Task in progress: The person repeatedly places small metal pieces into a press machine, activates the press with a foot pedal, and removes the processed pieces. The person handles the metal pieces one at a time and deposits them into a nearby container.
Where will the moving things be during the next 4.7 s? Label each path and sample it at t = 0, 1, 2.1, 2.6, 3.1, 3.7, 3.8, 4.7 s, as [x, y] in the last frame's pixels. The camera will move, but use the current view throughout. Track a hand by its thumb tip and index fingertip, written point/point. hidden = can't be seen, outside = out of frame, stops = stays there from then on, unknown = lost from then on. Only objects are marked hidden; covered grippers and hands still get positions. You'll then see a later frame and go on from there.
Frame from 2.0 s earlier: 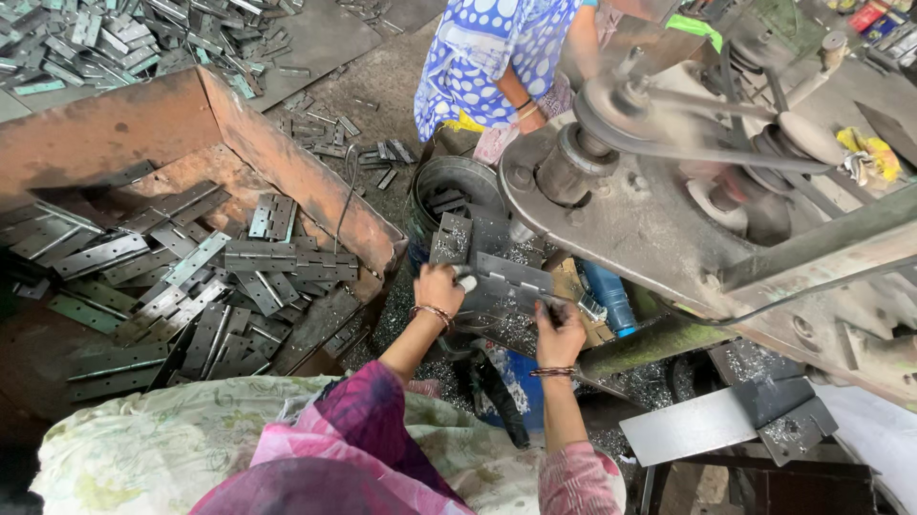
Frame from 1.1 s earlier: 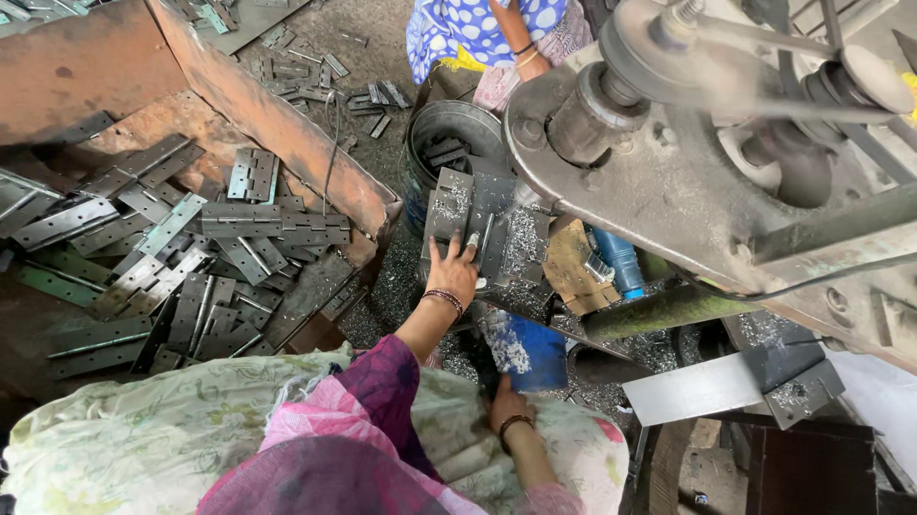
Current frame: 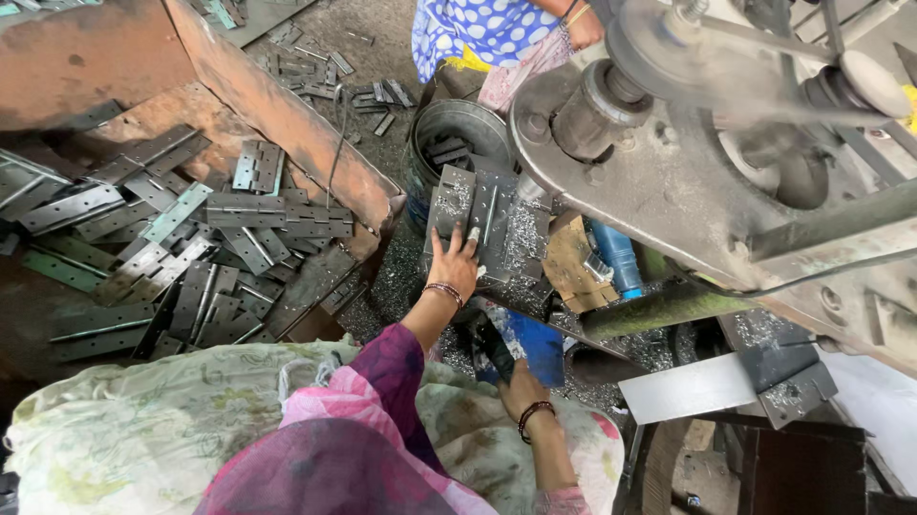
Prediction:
steel butt hinge: [491, 217] [503, 215] [497, 191] [507, 194] stops
steel butt hinge: hidden hidden hidden hidden hidden [228, 287] [231, 288] [418, 246]
left hand: [473, 270]/[472, 257] [480, 259]/[473, 252] [478, 242]/[475, 232] [445, 251]/[442, 242] [294, 259]/[275, 255] [244, 266]/[233, 256] [253, 270]/[241, 260] [405, 214]/[393, 193]
right hand: [499, 387]/[518, 375] [493, 389]/[504, 374] [503, 383]/[521, 372] [488, 388]/[513, 372] [519, 378]/[539, 372] [517, 381]/[537, 376] [515, 381]/[535, 375] [507, 385]/[525, 374]

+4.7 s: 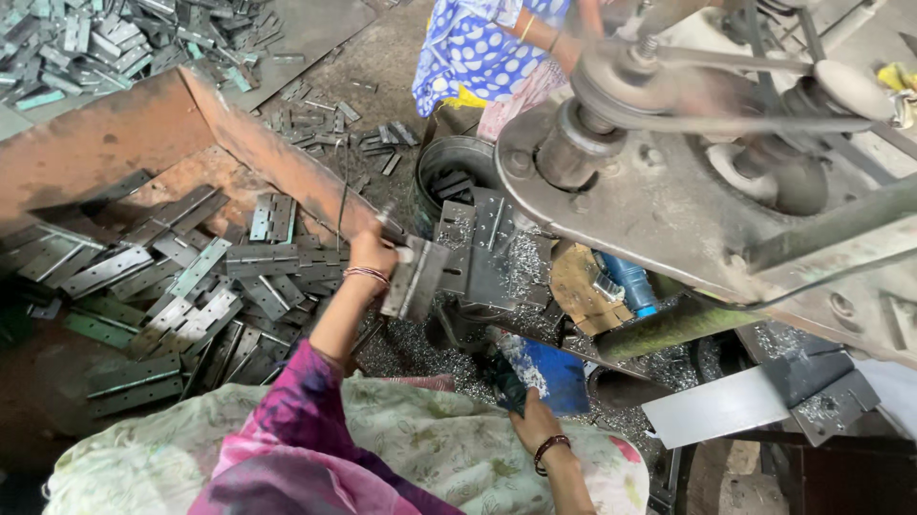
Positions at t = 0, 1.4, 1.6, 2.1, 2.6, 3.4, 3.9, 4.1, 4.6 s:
steel butt hinge: [415, 279] [493, 263] [491, 259] [486, 248] [487, 239] [496, 219] [491, 226] [486, 261] [486, 285]
left hand: [401, 250]/[388, 230] [486, 300]/[481, 301] [479, 302]/[479, 302] [480, 284]/[471, 279] [482, 268]/[475, 261] [481, 256]/[476, 250] [482, 267]/[476, 257] [468, 307]/[465, 296] [471, 309]/[472, 306]
right hand: [514, 413]/[532, 400] [507, 401]/[518, 402] [506, 416]/[520, 403] [507, 424]/[519, 403] [507, 416]/[525, 402] [506, 421]/[515, 408] [513, 411]/[530, 395] [512, 406]/[530, 391] [515, 394]/[534, 377]

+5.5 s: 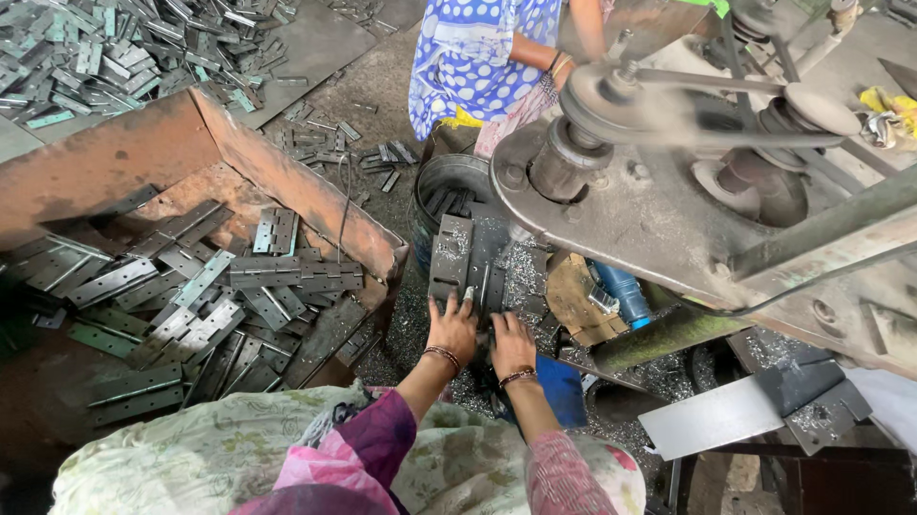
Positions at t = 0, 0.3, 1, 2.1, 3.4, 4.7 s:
steel butt hinge: [484, 288] [484, 281] [482, 263] [485, 246] [486, 230] [491, 226]
black-wrapped machine lever: [496, 393] [501, 388] [498, 383] [493, 388] [488, 394] [515, 388]
left hand: [476, 332]/[470, 315] [473, 310]/[471, 300] [475, 293]/[469, 289] [478, 292]/[473, 286] [472, 273]/[469, 270] [305, 302]/[280, 308]
right hand: [492, 342]/[495, 315] [509, 417]/[524, 402] [507, 421]/[524, 409] [500, 419]/[519, 404] [505, 427]/[515, 407] [523, 421]/[544, 411]

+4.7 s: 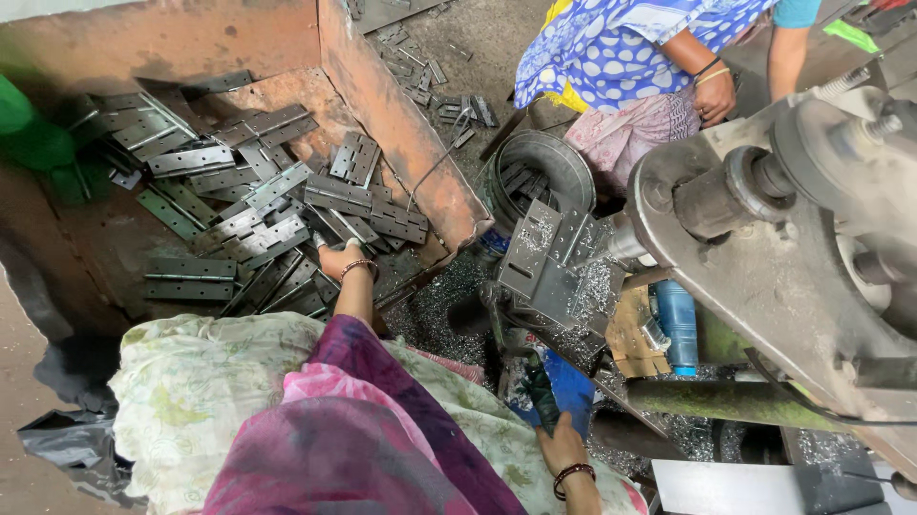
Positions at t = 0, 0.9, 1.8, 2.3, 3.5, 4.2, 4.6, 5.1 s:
steel butt hinge: [347, 230] [543, 289] [553, 270] [558, 269] [555, 255] [563, 243] [565, 238] [574, 233]
black-wrapped machine lever: [540, 393] [529, 385] [514, 390] [530, 384] [507, 388] [504, 387] [526, 387] [513, 392]
left hand: [354, 241]/[327, 238] [519, 307]/[507, 288] [538, 298]/[530, 293] [538, 297]/[528, 293] [537, 296]/[530, 283] [533, 291]/[527, 283] [539, 272]/[534, 262] [544, 262]/[540, 254]
right hand: [537, 427]/[559, 425] [527, 421]/[548, 414] [514, 428]/[536, 417] [530, 425]/[550, 415] [509, 421]/[527, 420] [496, 433]/[507, 430] [524, 423]/[544, 417] [508, 426]/[530, 414]

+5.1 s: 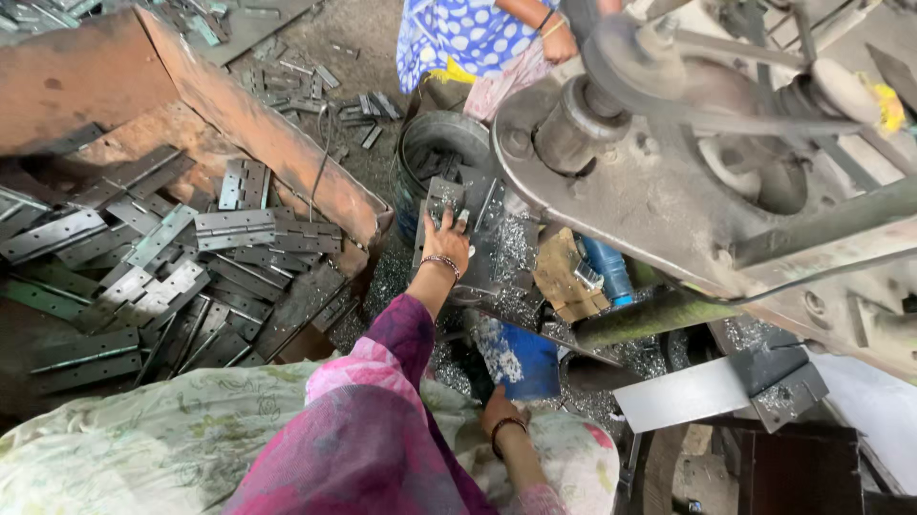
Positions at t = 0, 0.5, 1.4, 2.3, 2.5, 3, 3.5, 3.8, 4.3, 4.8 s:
steel butt hinge: [486, 205] [473, 269] [476, 304] [478, 260] [478, 259] [477, 249] [479, 236] [482, 229] [489, 217] [486, 212]
left hand: [464, 241]/[461, 233] [447, 318]/[447, 307] [441, 301]/[443, 293] [466, 291]/[460, 289] [467, 289]/[460, 287] [464, 279]/[456, 277] [461, 288]/[456, 279] [469, 276]/[460, 272] [467, 265]/[460, 259] [467, 265]/[464, 249]
right hand: [479, 405]/[498, 387] [495, 401]/[512, 385] [498, 325]/[500, 320] [490, 386]/[507, 363] [483, 411]/[504, 385] [492, 405]/[507, 386] [492, 403]/[498, 385] [490, 408]/[502, 396] [493, 405]/[507, 392] [486, 411]/[501, 386]

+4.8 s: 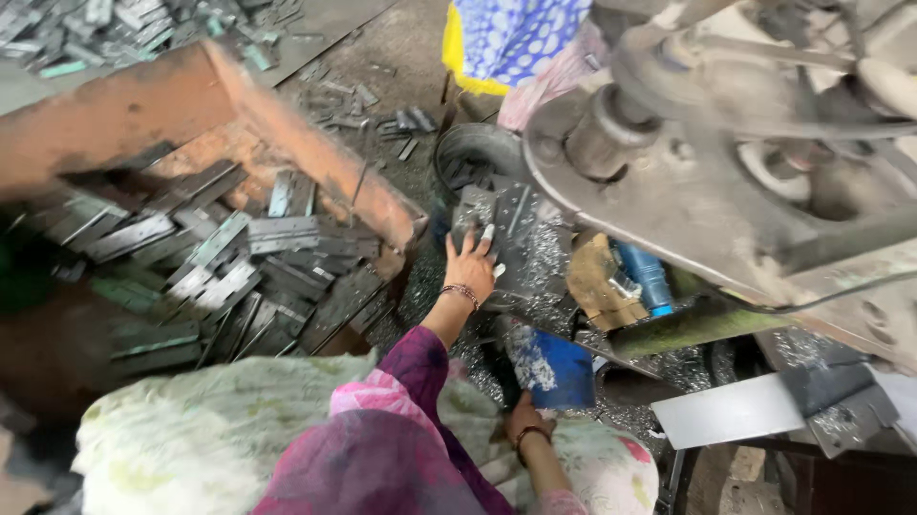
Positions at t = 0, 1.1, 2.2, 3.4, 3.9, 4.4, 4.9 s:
steel butt hinge: hidden hidden [292, 283] [502, 272] [503, 261] [511, 267] [503, 256]
black-wrapped machine lever: [503, 378] [530, 380] [528, 376] [514, 373] [515, 372] [515, 372] [515, 363]
left hand: [498, 269]/[495, 252] [288, 309]/[286, 305] [314, 290]/[288, 301] [505, 319]/[502, 317] [491, 304]/[502, 301] [483, 318]/[492, 307] [503, 300]/[498, 288]
right hand: [515, 416]/[531, 392] [532, 410]/[553, 404] [533, 408]/[552, 399] [523, 408]/[540, 395] [521, 407]/[539, 395] [523, 407]/[539, 394] [529, 400]/[543, 388]

